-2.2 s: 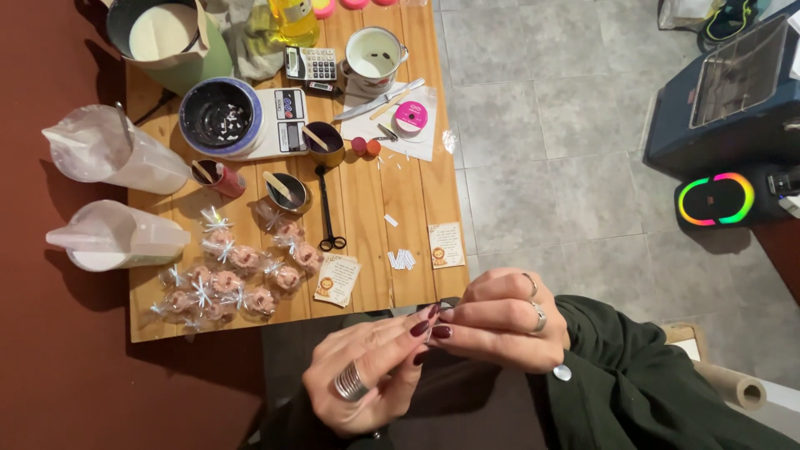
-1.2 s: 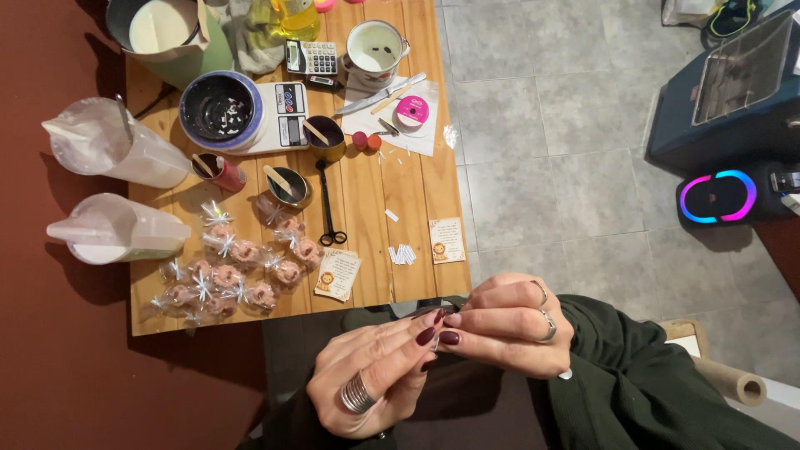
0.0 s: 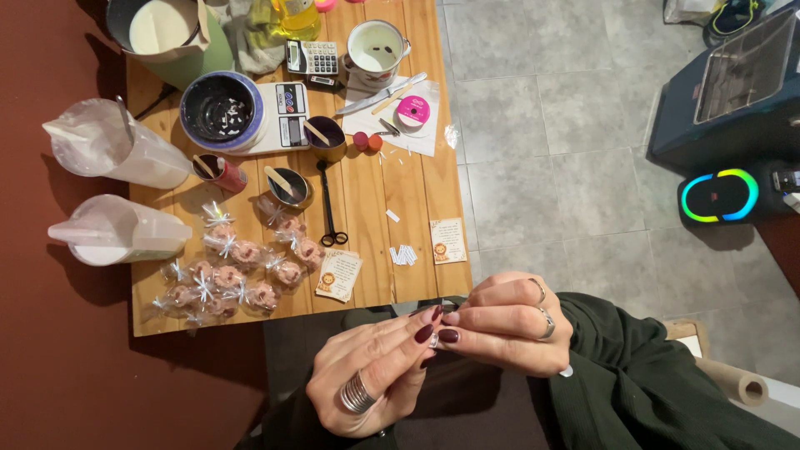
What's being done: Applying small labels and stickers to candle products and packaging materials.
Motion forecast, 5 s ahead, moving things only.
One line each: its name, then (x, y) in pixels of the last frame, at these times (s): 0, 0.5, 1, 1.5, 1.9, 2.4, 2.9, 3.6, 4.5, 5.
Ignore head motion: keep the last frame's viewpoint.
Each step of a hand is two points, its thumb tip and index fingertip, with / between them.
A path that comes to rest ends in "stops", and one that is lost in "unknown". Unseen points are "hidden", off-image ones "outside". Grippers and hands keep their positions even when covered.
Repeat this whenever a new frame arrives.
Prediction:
small adhesive strip: (434, 339) (434, 339) (435, 344) (433, 345) (434, 343) (433, 345) (432, 342) (423, 335) (337, 288) (337, 270)
left hand: (429, 347)/(422, 333) (429, 350)/(419, 334) (433, 349)/(421, 336) (431, 348)/(419, 336) (430, 347)/(418, 334) (430, 348)/(419, 335) (429, 346)/(417, 333) (421, 340)/(413, 328) (332, 296)/(320, 284) (329, 275)/(325, 260)
right hand: (448, 332)/(444, 328) (444, 334)/(447, 327) (443, 334)/(446, 329) (445, 337)/(447, 331) (435, 336)/(446, 330) (435, 335)/(448, 329) (435, 337)/(449, 329) (433, 321)/(447, 315) (415, 221)/(419, 220) (399, 234)/(408, 228)

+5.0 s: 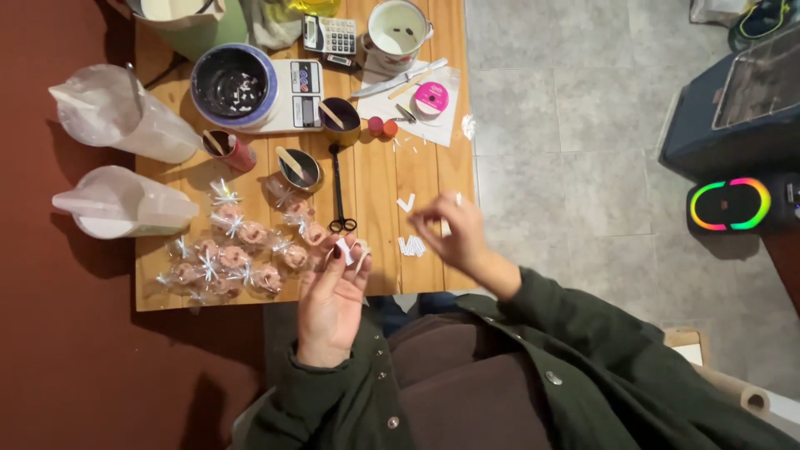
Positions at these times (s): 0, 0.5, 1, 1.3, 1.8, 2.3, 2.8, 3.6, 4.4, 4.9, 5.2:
printed paper card with white back: (356, 262) (353, 262) (352, 263) (352, 259) (351, 258) (347, 261) (346, 267) (412, 227) stops
small adhesive strip: (345, 251) (363, 248) (428, 210) (449, 220) (453, 224) (449, 225) (454, 222) (418, 265) (426, 261) stops
left hand: (337, 257)/(333, 241) (357, 254)/(350, 240) (353, 271)/(345, 265) (361, 276)/(342, 261) (354, 282)/(353, 271) (354, 281)/(353, 275) (328, 282)/(330, 271) (397, 255)/(406, 237) (412, 268)/(410, 237) stops
right hand: (410, 218)/(419, 213) (382, 264)/(378, 256) (442, 218)/(445, 216) (466, 225)/(470, 224) (469, 227)/(471, 226) (464, 229)/(468, 227) (469, 228)/(473, 227) (443, 257)/(439, 255) (445, 255)/(440, 255) (434, 254)/(447, 207) (444, 252)/(451, 206)

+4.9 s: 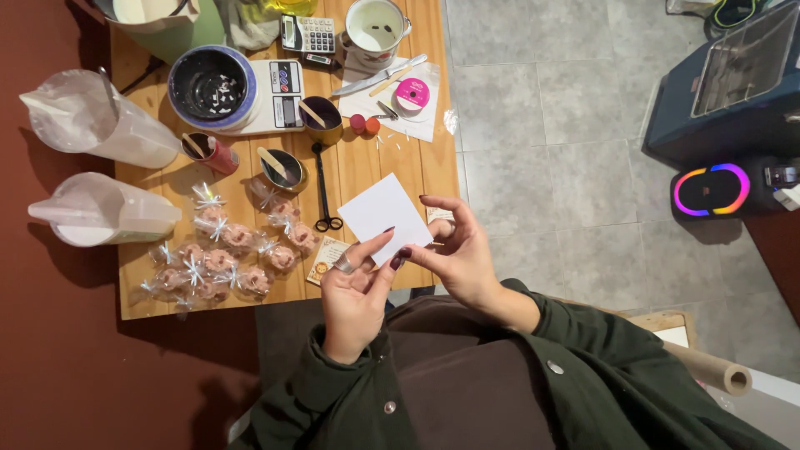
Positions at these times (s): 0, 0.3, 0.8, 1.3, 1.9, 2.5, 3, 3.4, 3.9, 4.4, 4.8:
printed paper card with white back: (385, 220) (385, 222) (386, 221) (394, 221) (439, 255) (442, 231) (444, 227) stops
small adhesive strip: (400, 256) (404, 256) (404, 257) (404, 258) (427, 295) hidden hidden hidden hidden hidden hidden
left hand: (393, 261)/(389, 231) (391, 265)/(388, 232) (390, 262)/(388, 232) (393, 268)/(396, 232) (407, 298)/(402, 283) (317, 283)/(320, 278) (339, 293)/(325, 269) (339, 294)/(333, 279) (330, 296)/(328, 284) (319, 282)/(320, 273) (344, 260)/(349, 251)
right hand: (411, 249)/(422, 202) (420, 246)/(426, 201) (422, 246)/(428, 208) (420, 248)/(426, 203) (440, 220)/(415, 197) (448, 218)/(452, 210) (449, 210)/(461, 204) (424, 239)/(427, 235) (402, 241)/(407, 231) (400, 238)/(400, 232) (407, 236)/(403, 231)

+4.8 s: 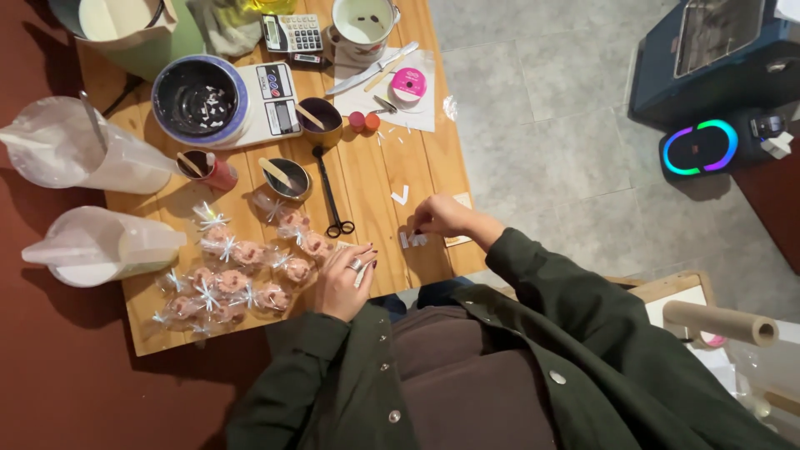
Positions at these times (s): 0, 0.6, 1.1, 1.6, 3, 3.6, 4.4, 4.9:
small adhesive strip: hidden (436, 242) (478, 276) (488, 275) (512, 323) stops
left hand: (370, 265)/(374, 255) (439, 257)/(431, 239) (458, 280)/(456, 262) (467, 291)/(468, 277) (495, 331)/(503, 333) stops
right hand: (422, 232)/(417, 226) (437, 244)/(439, 237) (486, 274)/(500, 268) (497, 278)/(519, 273) (523, 314)/(534, 314) stops

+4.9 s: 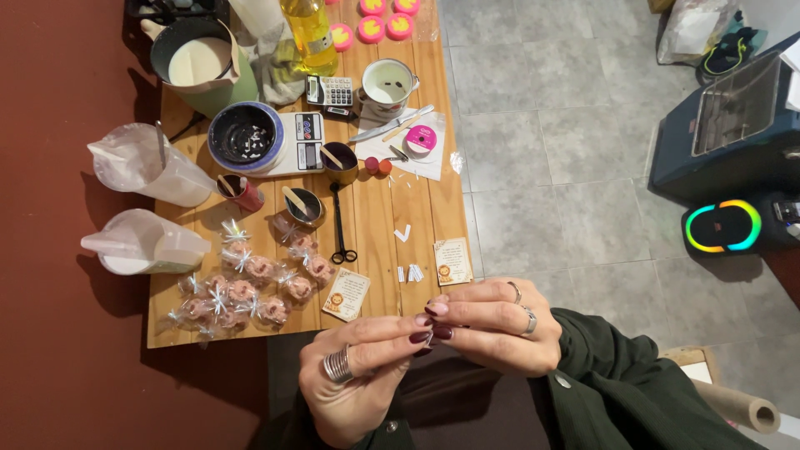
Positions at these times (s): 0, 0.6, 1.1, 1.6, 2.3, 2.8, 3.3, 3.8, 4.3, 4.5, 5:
small adhesive strip: (430, 336) (429, 339) (428, 339) (426, 339) (424, 339) (422, 339) (420, 337) (381, 324) (330, 315) (345, 302) (353, 299)
white backing paper strip: hidden hidden hidden hidden hidden hidden hidden (407, 332) (391, 251) stops
left hand: (419, 343)/(416, 340) (421, 344)/(416, 341) (422, 345)/(414, 342) (419, 345)/(413, 341) (418, 348)/(410, 342) (418, 349)/(407, 341) (412, 345)/(404, 339) (373, 326)/(364, 318) (323, 323)/(317, 311) (338, 311)/(331, 298) (350, 308)/(345, 299)
right hand: (442, 327)/(445, 323) (440, 331)/(443, 325) (439, 333)/(444, 325) (433, 331)/(443, 322) (434, 331)/(440, 323) (432, 332)/(439, 324) (428, 327)/(438, 322) (421, 306)/(429, 302) (404, 238)/(399, 229) (372, 294)/(382, 286) (365, 305)/(360, 297)

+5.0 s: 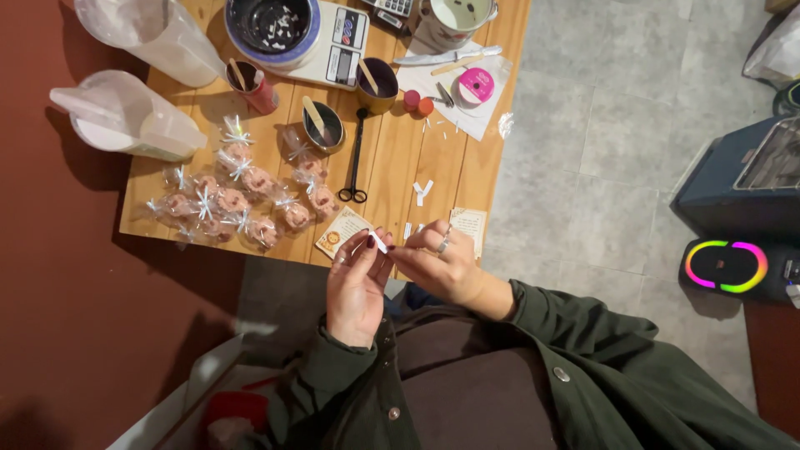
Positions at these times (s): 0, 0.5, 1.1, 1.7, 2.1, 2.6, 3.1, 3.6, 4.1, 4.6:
printed paper card with white back: (342, 234) (349, 235) (352, 229) (346, 211) (401, 206) (409, 207) (401, 203) (403, 201) (402, 206) (413, 202)
small adhesive strip: (379, 241) (410, 222) (429, 222) (441, 227) (409, 244) stops
left hand: (370, 247)/(365, 236) (353, 249)/(345, 236) (353, 256)/(353, 239) (335, 234)/(326, 218) (380, 237)/(391, 212) (399, 249)/(401, 216) (401, 243)/(396, 214) (398, 244)/(395, 212) (413, 241)/(386, 202) (398, 243)/(405, 216)
right hand: (394, 254)/(395, 247) (426, 226)/(426, 228) (449, 230)/(450, 232) (455, 235)/(453, 237) (431, 247)/(431, 247) (433, 246)/(432, 244) (431, 243)/(436, 236) (430, 232)/(443, 199) (435, 237)/(446, 204) (432, 237)/(453, 195)

